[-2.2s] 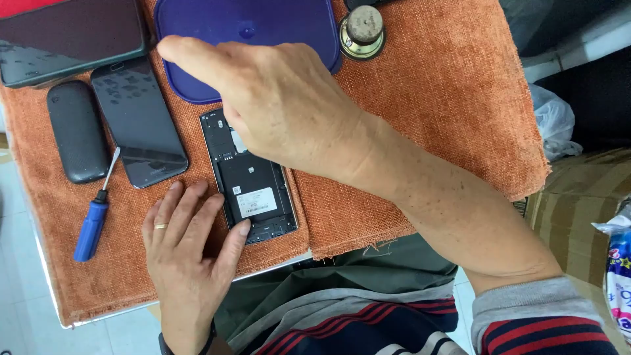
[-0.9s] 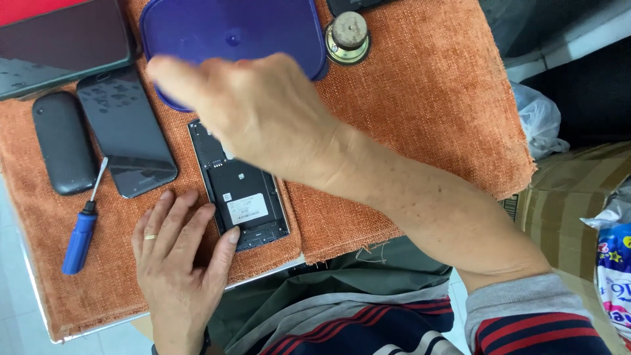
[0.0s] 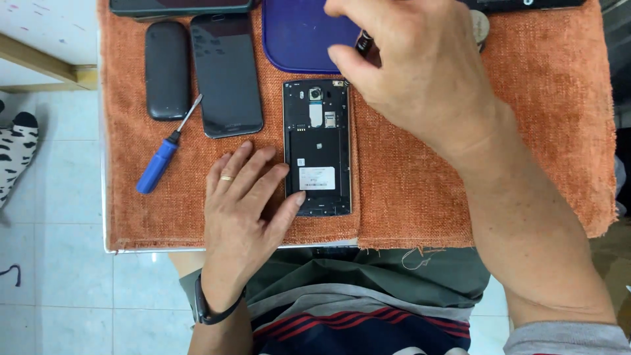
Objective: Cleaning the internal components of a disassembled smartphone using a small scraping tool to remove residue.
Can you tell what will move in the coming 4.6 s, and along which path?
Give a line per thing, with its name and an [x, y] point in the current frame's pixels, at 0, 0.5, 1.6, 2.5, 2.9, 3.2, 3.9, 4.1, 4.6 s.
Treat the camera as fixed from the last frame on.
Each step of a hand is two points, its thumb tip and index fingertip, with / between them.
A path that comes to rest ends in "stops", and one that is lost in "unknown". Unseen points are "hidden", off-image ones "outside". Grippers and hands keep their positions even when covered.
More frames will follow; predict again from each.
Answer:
small black precision screwdriver: [364, 44] [360, 44] [351, 49] [360, 46] stops
left hand: [302, 194]/[285, 169] [302, 194]/[286, 167] [301, 198]/[285, 166] [300, 200]/[286, 173] [304, 203]/[292, 177] [317, 221]/[301, 176] [307, 216]/[294, 173] [274, 146]/[270, 137] [273, 73]/[269, 79]
right hand: [339, 35]/[337, 12] [353, 37]/[321, 6] [351, 47]/[307, 5] [348, 38]/[317, 13] [352, 44]/[316, 10] [356, 44]/[347, 47] [362, 64]/[313, 21] [348, 45]/[320, 19] [349, 42]/[323, 1]

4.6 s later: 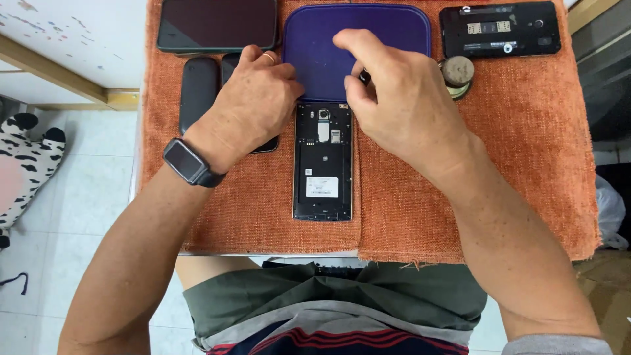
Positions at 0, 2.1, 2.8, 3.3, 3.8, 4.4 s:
left hand: [291, 100]/[287, 104] [322, 212]/[301, 183] [321, 212]/[301, 194] [320, 212]/[302, 196] [317, 208]/[304, 198] [313, 206]/[303, 198]
right hand: [356, 75]/[337, 44] [360, 60]/[374, 61] unknown

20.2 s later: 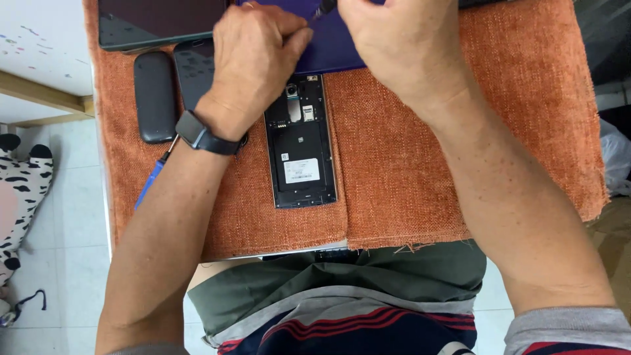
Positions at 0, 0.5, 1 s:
left hand: [308, 34]/[299, 38] [175, 66]/[171, 119] [287, 214]/[271, 188]

